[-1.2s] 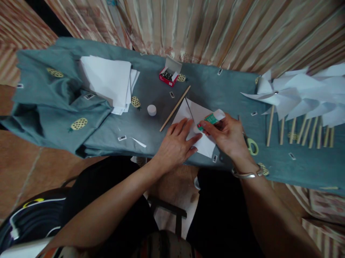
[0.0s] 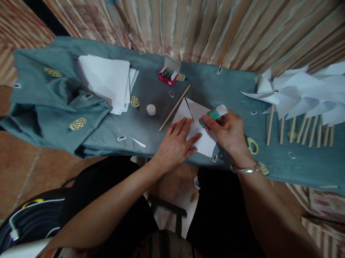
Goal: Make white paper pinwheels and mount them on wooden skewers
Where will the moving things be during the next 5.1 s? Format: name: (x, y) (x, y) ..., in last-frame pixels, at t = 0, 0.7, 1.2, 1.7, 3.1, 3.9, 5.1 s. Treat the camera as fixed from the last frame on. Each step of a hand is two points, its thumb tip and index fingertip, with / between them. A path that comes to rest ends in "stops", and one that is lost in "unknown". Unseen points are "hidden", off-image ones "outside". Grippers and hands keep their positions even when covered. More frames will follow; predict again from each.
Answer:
green and white glue stick: hidden (212, 118) (228, 114) (211, 117) (195, 125) (149, 110) (150, 110)
white glue stick cap: (151, 110) (151, 110) (151, 110) (150, 110) (177, 121) (135, 114) (136, 115)
left hand: (197, 151)/(200, 135) (197, 150)/(200, 135) (197, 149)/(199, 131) (152, 116)/(155, 101) (182, 128)/(178, 116) (144, 114)/(142, 107) (192, 146)/(193, 145)

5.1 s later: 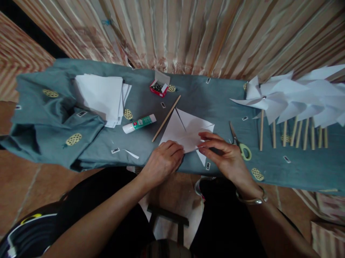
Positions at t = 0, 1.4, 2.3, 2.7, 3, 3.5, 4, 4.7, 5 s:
left hand: (184, 156)/(186, 155) (184, 159)/(190, 152) (184, 158)/(189, 152) (184, 159)/(190, 152) (185, 159)/(190, 153) (185, 158)/(190, 154) (186, 157)/(190, 153) (191, 167)/(190, 160) (189, 164)/(188, 162)
right hand: (200, 149)/(199, 148) (190, 142)/(190, 137) (194, 149)/(189, 146) (193, 149)/(188, 146) (194, 148)/(186, 142) (191, 148)/(181, 139) (206, 131)/(208, 114) (216, 145)/(217, 146) (211, 152)/(200, 146)

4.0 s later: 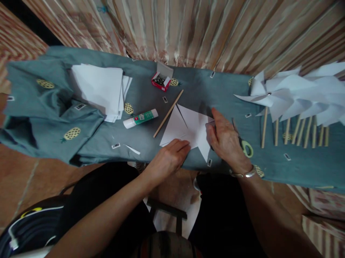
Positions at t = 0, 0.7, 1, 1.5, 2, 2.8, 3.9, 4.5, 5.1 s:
white slit paper square (pinwheel): (189, 132) (192, 136) (190, 135) (187, 134) (187, 135) (187, 135) (186, 135) (190, 135) (193, 139)
left hand: (188, 154)/(192, 149) (193, 163)/(192, 157) (191, 160)/(190, 158) (189, 157)/(189, 158) (189, 162)/(194, 155) (189, 162)/(192, 156) (189, 162)/(191, 158) (188, 161)/(190, 156) (177, 149)/(184, 147)
right hand: (209, 127)/(211, 109) (219, 142)/(219, 143) (214, 149)/(203, 142) (204, 148)/(203, 145) (194, 141)/(192, 142) (193, 142)/(193, 142) (192, 147)/(182, 139) (213, 128)/(208, 112) (215, 135)/(214, 126)

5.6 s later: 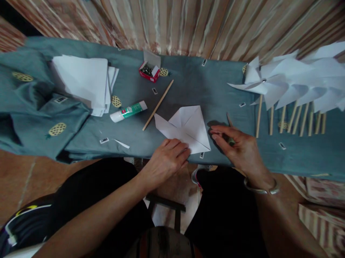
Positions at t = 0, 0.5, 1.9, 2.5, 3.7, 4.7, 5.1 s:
white slit paper square (pinwheel): (184, 129) (184, 130) (176, 133) (177, 131) (176, 132) (181, 131) (183, 134)
left hand: (189, 159)/(190, 152) (183, 158)/(185, 154) (175, 163)/(178, 160) (173, 165)/(178, 158) (173, 164)/(178, 158) (180, 158)/(185, 151) (174, 149)/(178, 147)
right hand: (214, 136)/(210, 129) (213, 143)/(202, 139) (183, 139)/(181, 140) (183, 137)/(180, 138) (186, 142)/(175, 137) (195, 123)/(192, 104) (210, 131)/(205, 125)

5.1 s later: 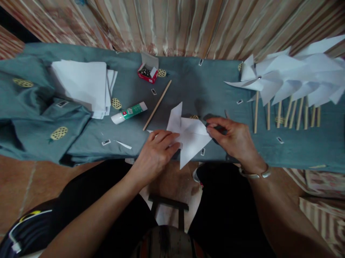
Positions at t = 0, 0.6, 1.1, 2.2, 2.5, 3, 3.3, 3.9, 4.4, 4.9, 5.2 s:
left hand: (175, 148)/(179, 145) (185, 156)/(187, 152) (177, 156)/(179, 153) (177, 160)/(179, 156) (177, 160)/(179, 156) (177, 160)/(180, 156) (177, 159)/(180, 156) (177, 160)/(179, 157) (177, 160)/(183, 152) stops
right hand: (209, 128)/(204, 123) (212, 142)/(203, 137) (207, 147)/(197, 138) (185, 136)/(183, 137) (186, 137)/(184, 137) (186, 136)/(184, 137) (186, 136)/(184, 137) (186, 137)/(181, 135) stops

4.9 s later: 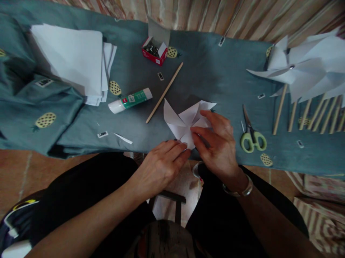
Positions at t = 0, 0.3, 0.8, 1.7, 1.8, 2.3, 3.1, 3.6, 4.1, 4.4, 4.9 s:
white slit paper square (pinwheel): (188, 128) (188, 127) (188, 127) (188, 127) (189, 127) (188, 127) (185, 129) (188, 128) (188, 117) (191, 117) (186, 118)
left hand: (186, 160)/(191, 153) (186, 159)/(191, 153) (186, 159)/(191, 153) (167, 139)/(171, 136) (170, 139)/(171, 135) (173, 123)/(178, 119) (196, 135)/(185, 125) (196, 130)/(187, 124) (192, 120)/(182, 111) (196, 120)/(184, 110) (191, 121)/(181, 111)
right hand: (196, 135)/(190, 133) (196, 134)/(190, 132) (195, 135)/(189, 132) (196, 144)/(185, 133) (195, 141)/(184, 133) (196, 134)/(186, 132) (172, 176)/(181, 132) (202, 174)/(192, 132) (241, 135)/(250, 98) (214, 120)/(205, 116) (186, 121)/(191, 124)

